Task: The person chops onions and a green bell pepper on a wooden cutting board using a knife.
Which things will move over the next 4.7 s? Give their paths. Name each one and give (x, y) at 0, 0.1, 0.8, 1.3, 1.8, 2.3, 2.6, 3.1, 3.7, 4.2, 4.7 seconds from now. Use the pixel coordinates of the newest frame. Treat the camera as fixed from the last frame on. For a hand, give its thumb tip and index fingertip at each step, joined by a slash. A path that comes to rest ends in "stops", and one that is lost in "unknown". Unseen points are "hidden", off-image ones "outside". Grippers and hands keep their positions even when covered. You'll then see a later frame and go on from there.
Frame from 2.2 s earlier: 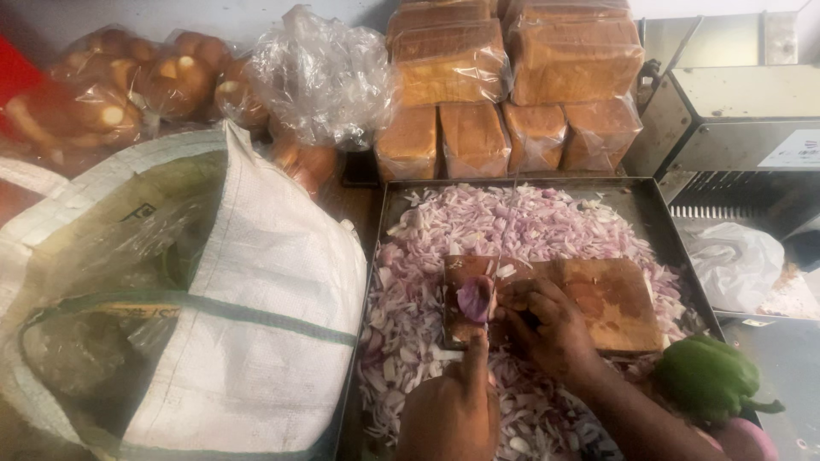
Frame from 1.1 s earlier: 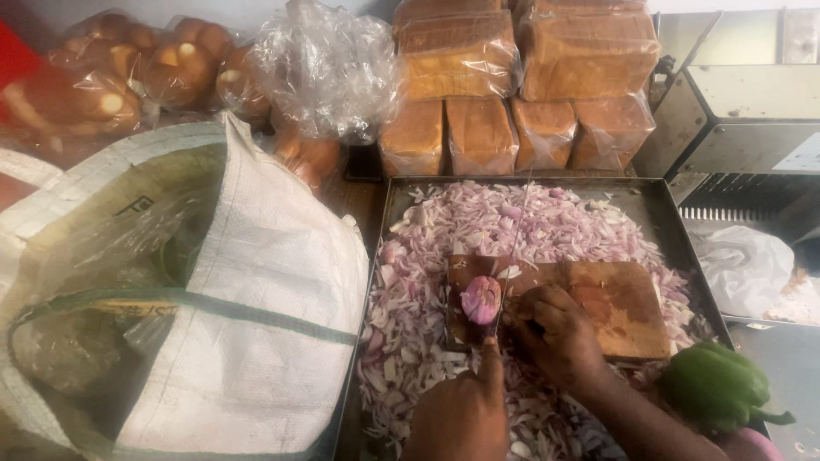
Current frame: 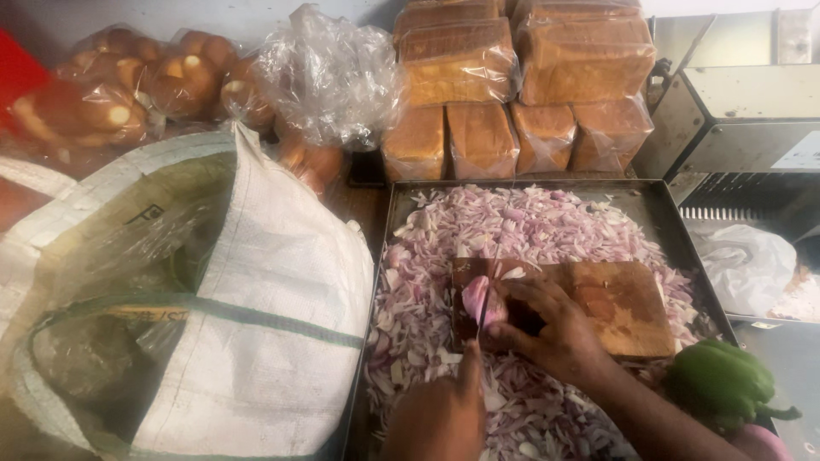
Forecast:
long kitchen knife: (492, 275) (495, 272) (446, 239) (448, 242) (447, 241) (460, 275) (466, 283) (494, 274) (501, 266) stops
peeled red onion: (483, 300) (485, 298) (550, 314) (550, 314) (556, 316) (506, 304) (494, 294) (507, 297) (513, 300) stops
red onion half: hidden hidden (572, 282) (595, 275) (612, 291) (631, 309) stops
left hand: (479, 398)/(468, 345) (482, 378)/(471, 325) (450, 387)/(435, 346) (449, 383)/(432, 346) (446, 385)/(430, 348) (445, 392)/(427, 350) (449, 408)/(441, 358) (475, 385)/(466, 333) (485, 392)/(477, 326) (491, 385)/(483, 319) (495, 383)/(485, 317)
right hand: (495, 334)/(503, 283) (491, 341)/(501, 286) (579, 282)/(576, 265) (589, 288)/(595, 279) (552, 333)/(545, 286) (509, 332)/(496, 284) (507, 325)/(501, 285) (512, 324)/(508, 296) (520, 325)/(515, 294) stops

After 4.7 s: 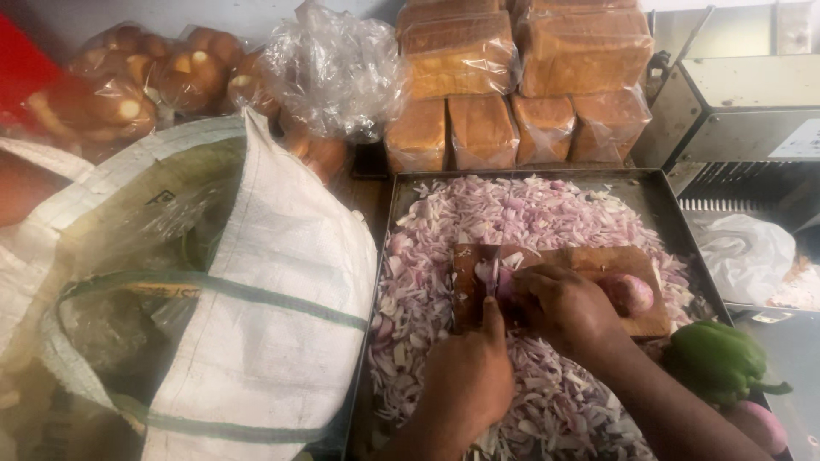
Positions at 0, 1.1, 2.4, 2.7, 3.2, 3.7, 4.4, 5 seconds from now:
long kitchen knife: (498, 250) (506, 248) (517, 242) (520, 243) (524, 240) (522, 237) (501, 246) (502, 237)
left hand: (492, 361)/(482, 298) (502, 362)/(491, 299) (505, 355)/(493, 299) (505, 353)/(495, 296) (511, 349)/(499, 293) (510, 348)/(499, 289) (497, 352)/(482, 293) (497, 343)/(485, 286)
right hand: (515, 304)/(512, 280) (518, 307)/(514, 289) (520, 301)/(521, 284) (523, 302)/(521, 284) (523, 306)/(525, 285) (527, 299)/(530, 291) (521, 300)/(517, 276) (525, 305)/(522, 288)

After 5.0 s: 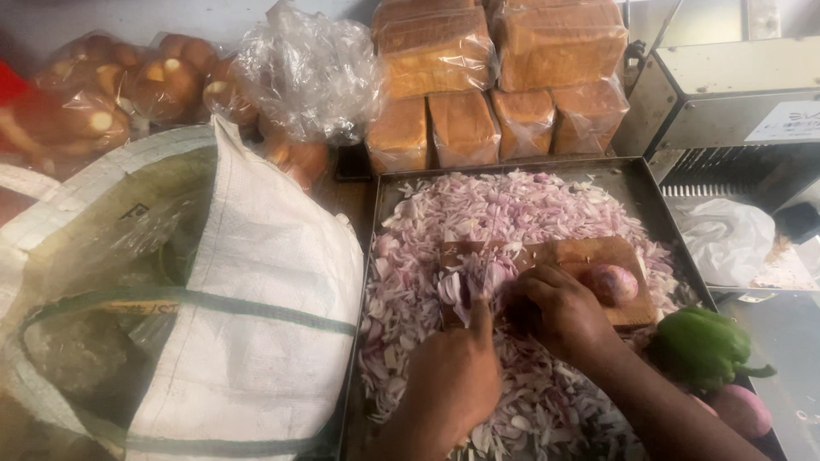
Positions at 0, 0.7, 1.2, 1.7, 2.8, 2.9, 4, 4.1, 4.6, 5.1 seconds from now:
long kitchen knife: (489, 241) (513, 234) (463, 247) (486, 254) (488, 252) (493, 251) (501, 247) (500, 250) (504, 245) (509, 245)
peeled red onion: (487, 282) (487, 280) (455, 270) hidden hidden hidden hidden hidden hidden hidden
red onion half: (610, 284) (610, 284) (603, 273) (509, 276) (498, 280) (497, 282) (504, 283) stops
left hand: (489, 348)/(475, 290) (501, 351)/(490, 295) (474, 346)/(459, 300) (470, 382)/(461, 319) (500, 372)/(479, 309) (504, 365)/(487, 305) stops
right hand: (516, 308)/(512, 291) (540, 297)/(544, 285) (593, 297)/(594, 251) (521, 294)/(500, 271) (516, 294)/(508, 278) (515, 298)/(510, 283) (509, 306)/(506, 282) (510, 306)/(507, 288) (512, 312)/(512, 288) (511, 304)/(509, 292)

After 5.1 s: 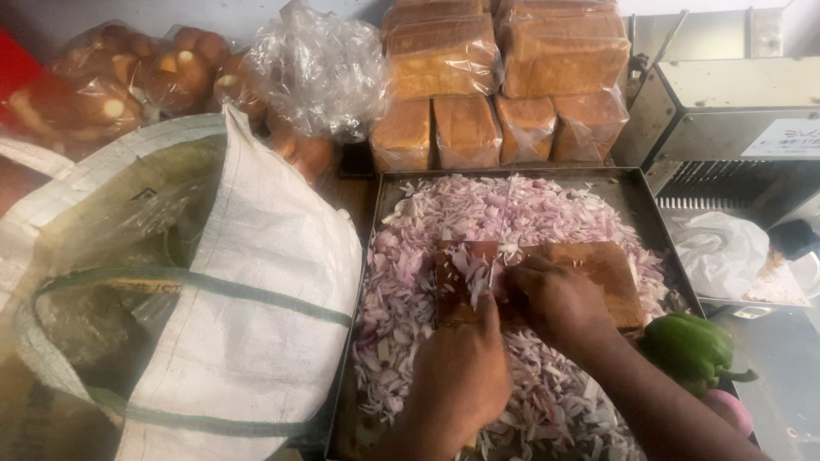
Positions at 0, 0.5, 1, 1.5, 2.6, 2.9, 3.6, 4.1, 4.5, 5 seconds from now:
long kitchen knife: (500, 241) (493, 243) (502, 240) (497, 241) (505, 241) (504, 238) (501, 235) (511, 232) (507, 234) (463, 227)
red onion half: (496, 278) (486, 277) (490, 277) (486, 275) (488, 273) (488, 271) (484, 268) (482, 272) (480, 270) (490, 278)
left hand: (492, 355)/(478, 294) (487, 347)/(474, 289) (501, 349)/(481, 282) (497, 346)/(480, 289) (503, 348)/(492, 288) (499, 343)/(488, 284) (498, 326)/(487, 278) (503, 335)/(490, 283) (497, 336)/(488, 285) (472, 340)/(452, 297)
right hand: (500, 299)/(498, 287) (502, 301)/(503, 284) (505, 305)/(502, 280) (507, 308)/(506, 280) (512, 296)/(512, 279) (512, 300)/(514, 279) (511, 295)/(512, 283) (511, 296)/(519, 280) (519, 297)/(526, 285) (506, 290)/(500, 259)

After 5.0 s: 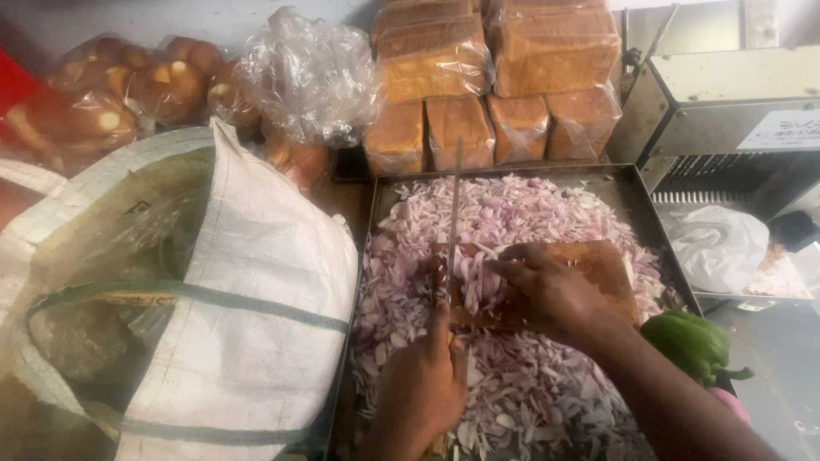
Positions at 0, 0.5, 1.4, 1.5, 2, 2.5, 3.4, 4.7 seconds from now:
long kitchen knife: (454, 228) (481, 232) (481, 238) (487, 229) (473, 238) (458, 236) (490, 243) (494, 236)
left hand: (466, 341)/(446, 299) (477, 339)/(463, 296) (479, 345)/(466, 295) (474, 347)/(464, 294) (470, 354)/(456, 305) (454, 349)/(439, 304) (487, 350)/(472, 302) (491, 345)/(478, 291)
right hand: (500, 290)/(492, 258) (504, 317)/(495, 282) (506, 313)/(498, 289) (506, 318)/(497, 299) (512, 330)/(502, 308) (516, 343)/(505, 336) (503, 295)/(502, 286) (504, 298)/(511, 295)

